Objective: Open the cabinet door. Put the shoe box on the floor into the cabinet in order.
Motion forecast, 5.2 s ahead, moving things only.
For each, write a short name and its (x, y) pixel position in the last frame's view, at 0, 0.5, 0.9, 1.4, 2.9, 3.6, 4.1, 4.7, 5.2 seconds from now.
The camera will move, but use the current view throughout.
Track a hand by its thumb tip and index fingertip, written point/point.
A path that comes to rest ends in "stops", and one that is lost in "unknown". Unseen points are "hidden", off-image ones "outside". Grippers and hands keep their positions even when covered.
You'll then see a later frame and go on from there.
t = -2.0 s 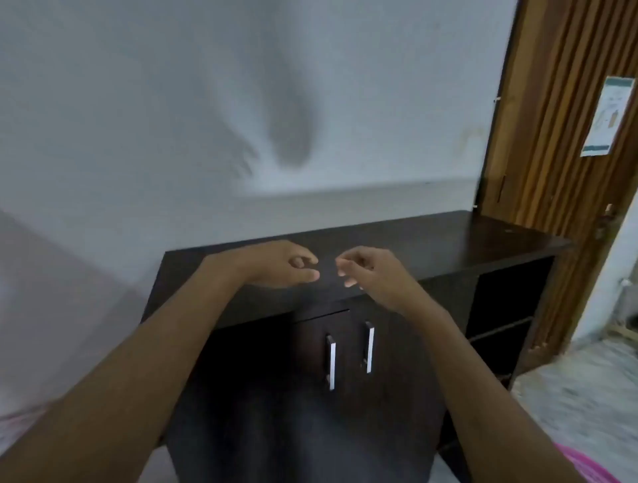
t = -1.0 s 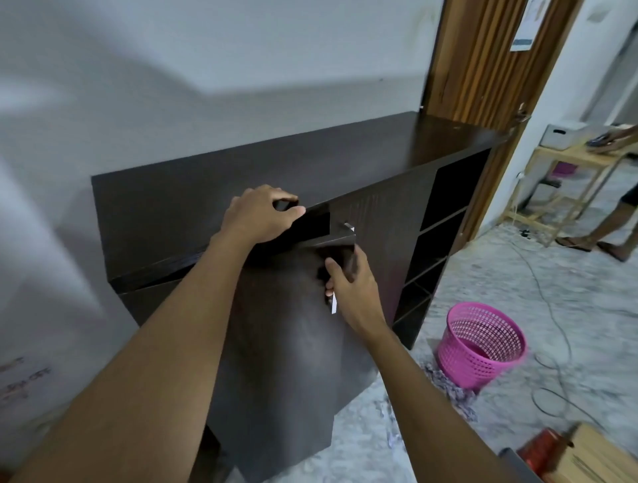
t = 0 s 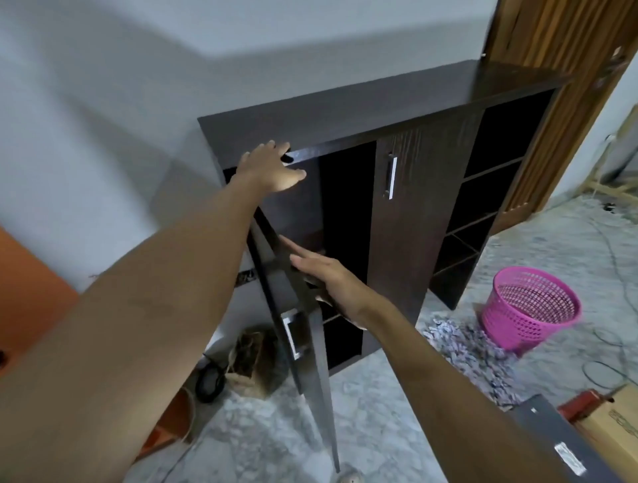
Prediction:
dark left-hinged cabinet door: (299, 334) (295, 378) stops
dark right-hinged cabinet door: (414, 229) (414, 229) (409, 221) (424, 235) (486, 231) (428, 263) stops
black Onitsuka Tiger shoe box: (558, 448) (558, 448) (558, 448) (558, 448) (558, 448) (558, 448) (558, 448) (561, 461) (543, 454)
left hand: (304, 172)/(285, 142) (310, 159)/(299, 139) (360, 134)/(358, 123) (370, 132)/(368, 123) (461, 140)/(445, 106) (619, 270)/(618, 271) (608, 414)/(600, 406) (525, 415)/(521, 413) (503, 411)/(502, 413)
right hand: (288, 257)/(278, 234) (353, 200)/(350, 190) (380, 162)/(394, 158) (403, 179)/(423, 187) (602, 167)/(619, 142) outside outside outside outside

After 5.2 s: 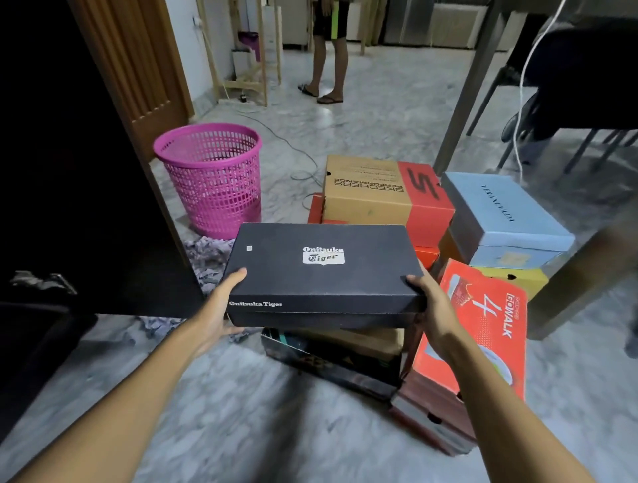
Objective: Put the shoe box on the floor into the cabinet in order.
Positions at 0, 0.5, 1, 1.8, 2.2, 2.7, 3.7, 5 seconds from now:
black Onitsuka Tiger shoe box: (323, 271) (186, 335) outside outside outside outside outside outside
brown shoe box with diamond logo: (349, 342) (349, 342) (349, 342) (349, 342) (349, 342) (349, 342) (349, 342) (301, 342)
left hand: (248, 271)/(254, 278) (47, 385)/(73, 393) outside outside outside outside (33, 372)/(47, 370) (244, 324)/(235, 336)
right hand: (407, 279)/(396, 270) (293, 323)/(284, 305) (45, 313)/(56, 310) outside outside outside (64, 357)/(76, 329) (347, 332)/(372, 317)

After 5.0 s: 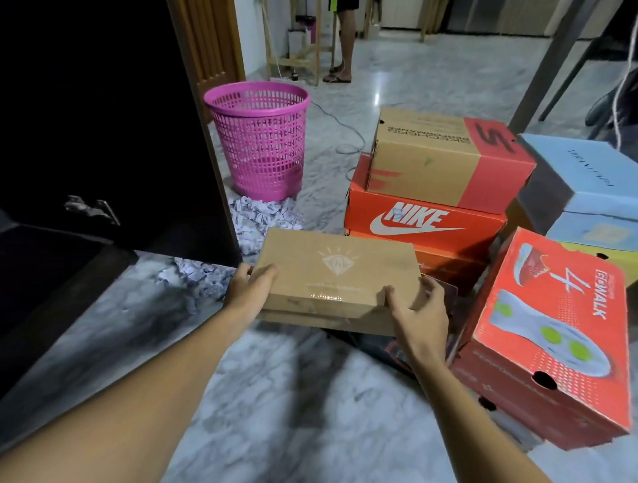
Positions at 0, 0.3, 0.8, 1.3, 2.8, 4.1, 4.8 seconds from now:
brown shoe box with diamond logo: (337, 279) (216, 295) outside outside outside hidden hidden
black patterned Foamies shoe box: (374, 349) (374, 349) (374, 349) (374, 349) (374, 349) (374, 349) (330, 311)
left hand: (275, 266)/(264, 278) (149, 292)/(144, 309) outside outside outside (305, 268)/(302, 256) (281, 288)/(270, 292)
right hand: (389, 287)/(419, 276) (316, 280)/(328, 269) (18, 244)/(64, 202) outside outside (349, 284)/(361, 271) (389, 314)/(412, 317)

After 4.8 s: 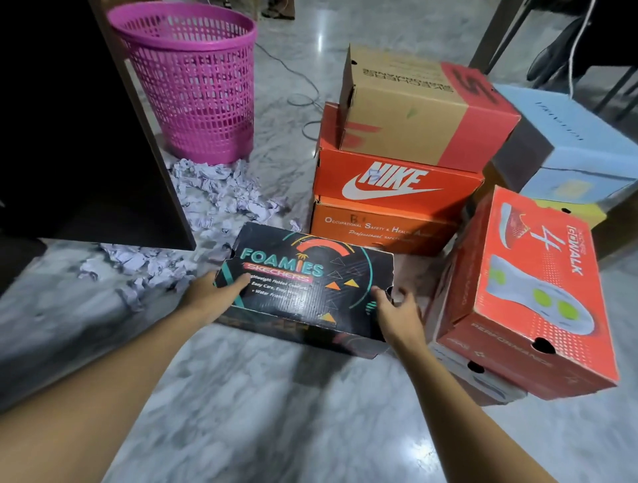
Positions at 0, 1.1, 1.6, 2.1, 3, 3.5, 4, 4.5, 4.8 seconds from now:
black patterned Foamies shoe box: (304, 287) outside outside hidden hidden hidden hidden hidden hidden
left hand: (249, 270)/(235, 275) outside unknown
right hand: (374, 288)/(395, 287) outside/(27, 205) outside unknown

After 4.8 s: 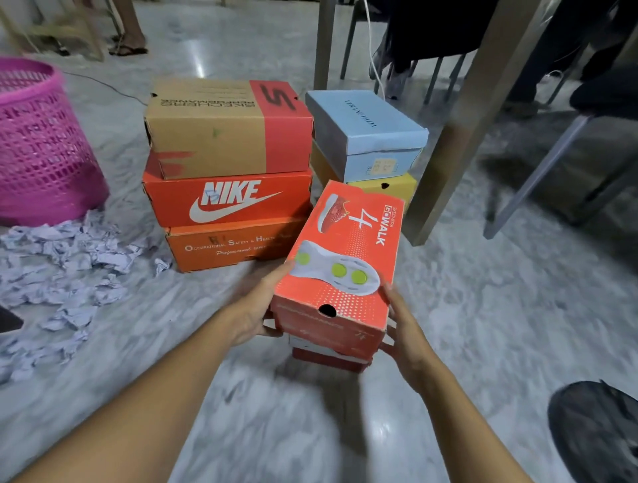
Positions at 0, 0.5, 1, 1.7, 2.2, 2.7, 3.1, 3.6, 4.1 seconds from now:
red GoWalk 4 shoe box: (341, 264) (276, 249) (88, 339) outside outside outside outside outside outside
left hand: (297, 259)/(304, 283) (224, 266)/(246, 283) outside unknown
right hand: (384, 282)/(369, 280) (324, 269)/(315, 244) (120, 321)/(106, 331) outside outside outside outside outside outside

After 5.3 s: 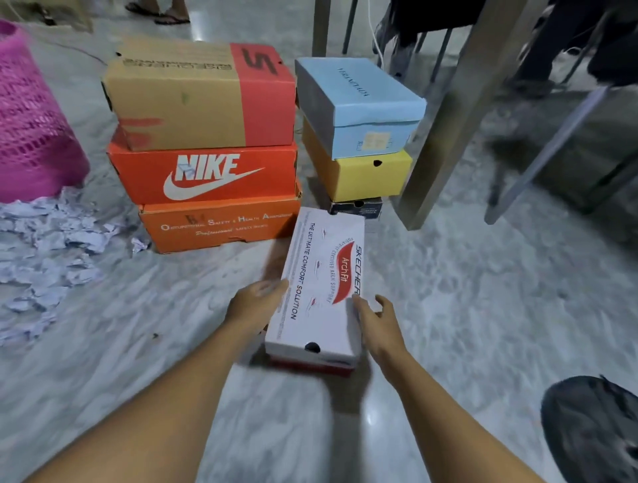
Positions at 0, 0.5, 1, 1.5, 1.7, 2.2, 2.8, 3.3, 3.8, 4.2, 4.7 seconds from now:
white and red Skechers Arch Fit shoe box: (321, 284) (282, 294) (113, 350) outside hidden hidden hidden hidden hidden hidden hidden
left hand: (288, 281)/(281, 287) (260, 300)/(257, 304) (121, 338)/(101, 295) outside unknown
right hand: (354, 295)/(370, 293) (308, 309)/(306, 285) (205, 314)/(194, 313) outside outside unknown

